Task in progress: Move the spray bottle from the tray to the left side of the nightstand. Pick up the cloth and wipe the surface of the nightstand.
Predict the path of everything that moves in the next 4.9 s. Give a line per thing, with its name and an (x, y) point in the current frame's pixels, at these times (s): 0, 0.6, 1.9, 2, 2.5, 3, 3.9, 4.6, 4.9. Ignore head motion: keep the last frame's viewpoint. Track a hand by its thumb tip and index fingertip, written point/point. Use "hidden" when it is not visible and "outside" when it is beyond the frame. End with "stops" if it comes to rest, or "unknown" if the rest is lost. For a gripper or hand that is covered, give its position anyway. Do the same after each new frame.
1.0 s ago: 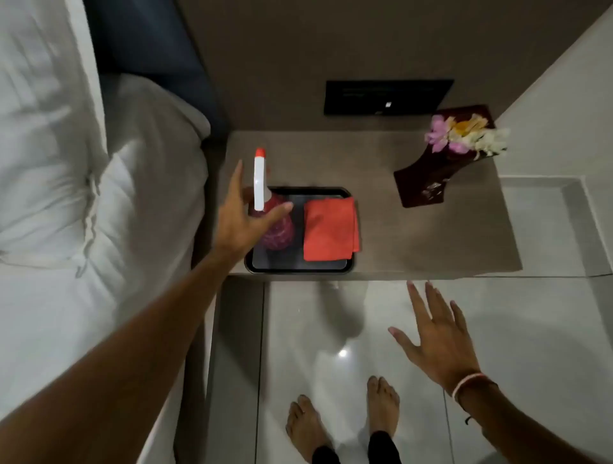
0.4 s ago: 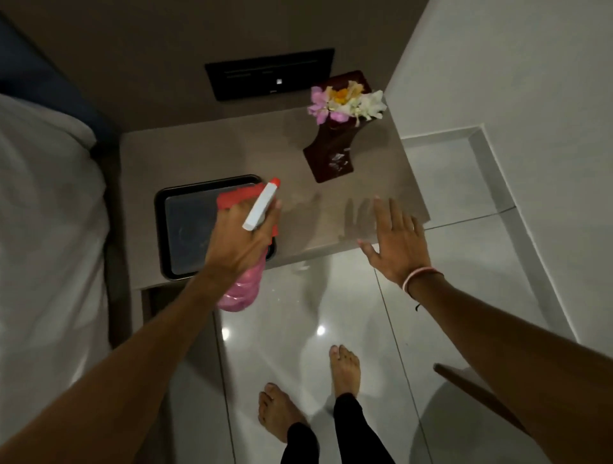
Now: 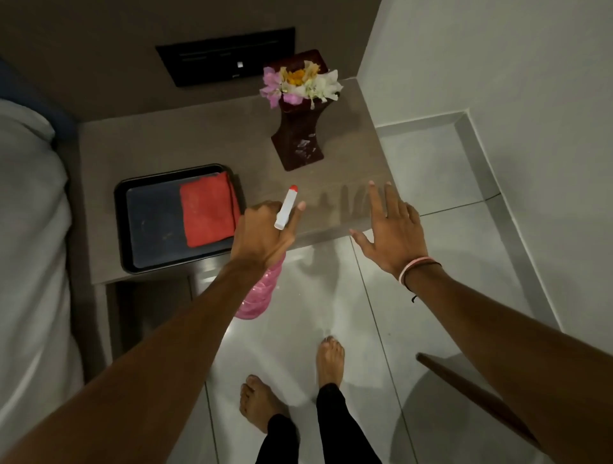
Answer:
pink spray bottle: (263, 273) (213, 267) (168, 177) stops
red cloth: (208, 209) (208, 209) (209, 192) (228, 197) (291, 199) (317, 174) (336, 194) (296, 117) (311, 173)
dark red vase with flowers: (300, 117) (300, 117) (300, 117) (300, 117) (300, 117) (300, 117) (308, 111) (299, 80) (296, 98)
left hand: (303, 200)/(284, 225) (239, 187)/(233, 207) (102, 254)/(83, 249) (132, 279)/(126, 282) (263, 201)/(275, 202) (306, 162)/(312, 166) (325, 100)/(326, 59) (308, 61)/(312, 26) (309, 64)/(311, 32)
right hand: (352, 230)/(376, 184) (321, 243)/(340, 200) (224, 198)/(224, 190) (246, 202)/(246, 194) (306, 217)/(297, 203) (320, 160)/(323, 162) (341, 192)/(339, 185) (285, 137)/(292, 102) (303, 190)/(303, 168)

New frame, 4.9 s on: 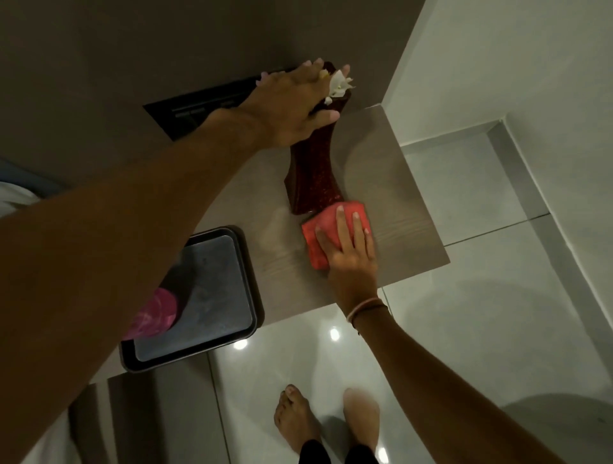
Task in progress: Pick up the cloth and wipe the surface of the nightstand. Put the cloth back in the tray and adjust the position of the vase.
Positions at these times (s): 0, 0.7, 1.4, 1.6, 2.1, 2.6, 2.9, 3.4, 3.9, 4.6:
red cloth: (336, 232) (317, 223) (329, 231) (331, 237) (380, 221) (338, 193) (299, 241) (352, 257) (215, 296) (214, 305)
dark red vase with flowers: (314, 148) (313, 144) (312, 145) (314, 145) (316, 156) (315, 155) (320, 164) (329, 178) (311, 172) (311, 172)
left hand: (331, 114)/(331, 71) (331, 111)/(323, 72) (331, 110)/(330, 67) (332, 109)/(320, 76) (334, 121)/(343, 70) (337, 124)/(343, 72) (342, 134)/(349, 83) (349, 172)/(360, 120) (167, 183)/(143, 130) (259, 206)/(228, 160)
right hand: (327, 251)/(326, 226) (298, 250)/(295, 214) (313, 250)/(311, 220) (311, 253)/(310, 226) (380, 212)/(377, 196) (317, 216)/(339, 173) (294, 258)/(299, 225) (355, 254)/(364, 237) (227, 277)/(235, 261) (354, 218)/(381, 160)

